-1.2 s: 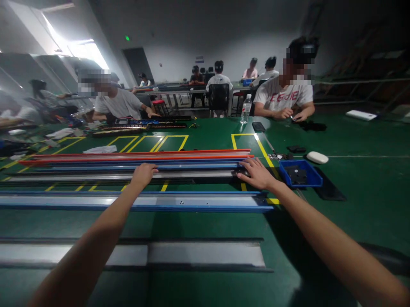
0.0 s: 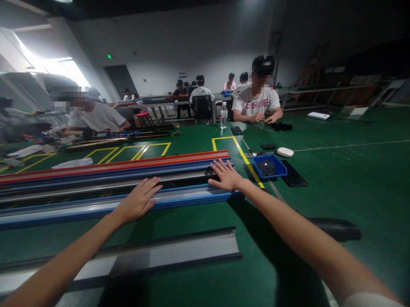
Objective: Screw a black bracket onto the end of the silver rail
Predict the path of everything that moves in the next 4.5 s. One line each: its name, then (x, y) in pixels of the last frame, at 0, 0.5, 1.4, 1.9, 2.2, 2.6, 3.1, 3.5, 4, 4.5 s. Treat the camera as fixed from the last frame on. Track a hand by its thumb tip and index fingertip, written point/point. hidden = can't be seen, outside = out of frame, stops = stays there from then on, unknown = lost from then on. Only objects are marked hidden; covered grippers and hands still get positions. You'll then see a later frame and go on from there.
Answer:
silver rail with dark edges: (120, 261) (120, 261) (120, 261) (120, 261) (120, 261) (120, 261) (120, 261) (120, 261) (133, 258) (141, 264)
blue rail with silver center: (117, 207) (119, 204) (128, 195) (125, 196) (119, 198) (132, 195) (119, 196) (128, 195) stops
black cordless drill: (324, 227) (324, 227) (324, 227) (324, 227) (324, 227) (324, 227) (324, 227) (324, 227) (324, 227) (285, 222)
left hand: (154, 199)/(163, 187) (154, 199)/(163, 186) (156, 193)/(161, 183) (158, 192)/(163, 181) (157, 192)/(162, 181) (157, 192)/(163, 181) (158, 191)/(163, 180) (208, 245)/(206, 221) (243, 266)/(233, 233) (239, 268)/(232, 236)
right hand: (207, 181)/(210, 164) (207, 180)/(211, 165) (210, 168)/(212, 165) (211, 171)/(213, 165) (211, 169)/(213, 166) (212, 169)/(213, 166) (210, 173)/(213, 165) (241, 169)/(236, 164) (297, 211)/(293, 210) (291, 213)/(287, 209)

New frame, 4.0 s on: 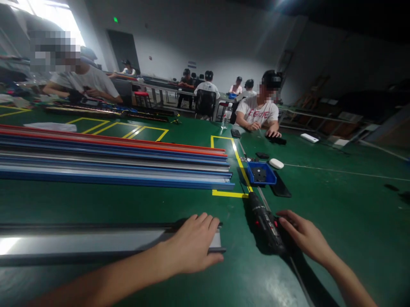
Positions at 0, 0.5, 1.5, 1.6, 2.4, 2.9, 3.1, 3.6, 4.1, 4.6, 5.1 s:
silver rail with dark edges: (109, 241) (119, 243) (97, 232) (98, 232) (75, 230) (90, 231) (95, 231) (101, 231) (102, 232) (95, 231) (89, 231)
black cordless drill: (269, 230) (268, 226) (253, 249) (251, 251) stops
black plastic bracket: hidden hidden hidden hidden (261, 173) (264, 169) (261, 170) (260, 172) (261, 175) (262, 171) (213, 205)
left hand: (223, 262)/(218, 231) (219, 264)/(217, 234) (180, 252)/(187, 223) (181, 251)/(187, 223) (172, 250)/(176, 224) (172, 249)/(178, 224) (172, 249)/(178, 223) (172, 249)/(179, 222) (172, 249)/(178, 224) (174, 248)/(178, 223) (173, 248)/(175, 226)

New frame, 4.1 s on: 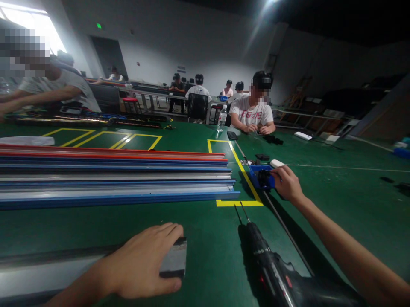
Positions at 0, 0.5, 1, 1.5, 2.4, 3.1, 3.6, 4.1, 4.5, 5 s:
silver rail with dark edges: (83, 272) (72, 274) (63, 276) (63, 275) (60, 276) (54, 276) (61, 275) (57, 275) (48, 277) (46, 272)
black plastic bracket: (265, 178) (266, 174) (220, 221) (208, 231) (207, 230) (203, 230) (208, 229) (216, 234) (203, 248) (200, 259)
left hand: (176, 282)/(181, 247) (178, 282)/(181, 246) (177, 282)/(177, 250) (177, 283)/(177, 249) (177, 284)/(177, 249) (178, 281)/(177, 248) (178, 282)/(178, 247) (178, 282)/(178, 248) (174, 285)/(175, 250) (173, 272)/(174, 241)
right hand: (272, 174)/(269, 174) (273, 170)/(272, 171) (225, 212)/(228, 212) (221, 226)/(216, 228) (220, 231)/(213, 229) (216, 240)/(209, 235) (216, 239)/(203, 215) (221, 243)/(209, 229) (214, 263)/(215, 266) (208, 280)/(219, 281)

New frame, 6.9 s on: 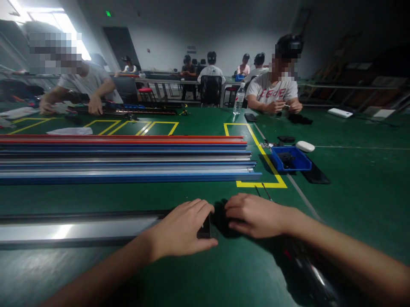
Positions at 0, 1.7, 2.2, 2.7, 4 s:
silver rail with dark edges: (104, 229) (112, 215) (100, 215) stops
black cordless drill: (304, 263) hidden hidden hidden (273, 214)
black plastic bracket: (205, 227) (196, 215) stops
small dark screw: (222, 204) (222, 204) (223, 205) (207, 177) (196, 189)
left hand: (216, 244)/(213, 219) (202, 232)/(208, 194) (221, 205)/(222, 203) (210, 182)/(203, 194) (192, 176)/(188, 179)

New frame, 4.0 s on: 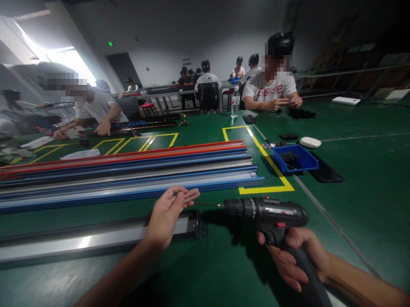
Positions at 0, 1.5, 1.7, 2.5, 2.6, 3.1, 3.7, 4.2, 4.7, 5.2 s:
silver rail with dark edges: (101, 239) (101, 239) (101, 239) (101, 239) (101, 239) (141, 228) (137, 224) (123, 230) (114, 227) (106, 227)
black cordless drill: (279, 223) (277, 222) (277, 224) (286, 211) (288, 207) (282, 203) (281, 203) (282, 204) (282, 203) (285, 211)
small dark screw: (194, 203) (195, 205) (193, 208) (203, 189) (205, 185) (206, 189) (206, 190) (208, 180) (209, 179) (207, 192)
left hand: (189, 190)/(186, 192) (196, 205)/(194, 205) (195, 206)/(194, 208) (202, 253)/(202, 196) (201, 253)/(207, 205) (199, 234)/(209, 217) (203, 241)/(213, 212) (201, 236)/(207, 218) (202, 235)/(209, 207) (199, 233)/(205, 207)
right hand: (285, 239)/(261, 240) (286, 240)/(263, 242) (289, 241)/(266, 243) (296, 226)/(274, 229) (296, 223)/(275, 225) (292, 217)/(272, 220) (291, 217)/(272, 222) (287, 216)/(267, 217) (288, 219)/(266, 216) (296, 233)/(276, 230)

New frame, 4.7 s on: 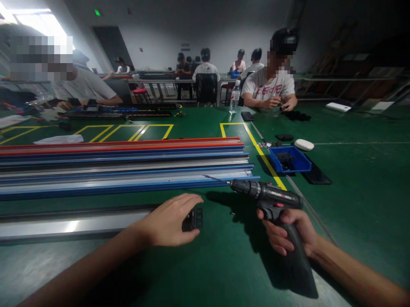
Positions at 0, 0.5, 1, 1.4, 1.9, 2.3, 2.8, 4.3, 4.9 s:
silver rail with dark edges: (99, 224) (92, 224) (89, 227) (108, 222) (118, 213) (86, 219) (80, 228) (84, 233) (84, 238)
black cordless drill: (277, 203) (279, 211) (287, 216) (283, 213) (282, 214) (279, 219) (283, 223) (280, 230) (280, 232)
small dark screw: (206, 176) (203, 189) (205, 194) (201, 198) (199, 203) (196, 217) (196, 222) hidden hidden
left hand: (196, 232)/(204, 204) (193, 230)/(200, 203) (191, 231)/(199, 202) (192, 232)/(199, 200) (191, 231)/(200, 199) (191, 231)/(199, 199) (193, 229)/(198, 203) (193, 230)/(199, 210) (197, 208)/(198, 210)
right hand: (281, 219)/(261, 216) (288, 232)/(269, 230) (299, 238)/(277, 235) (296, 236)/(274, 233) (298, 236)/(277, 235) (294, 241)/(273, 242) (296, 248)/(275, 248) (292, 258)/(266, 255) (283, 257)/(268, 261)

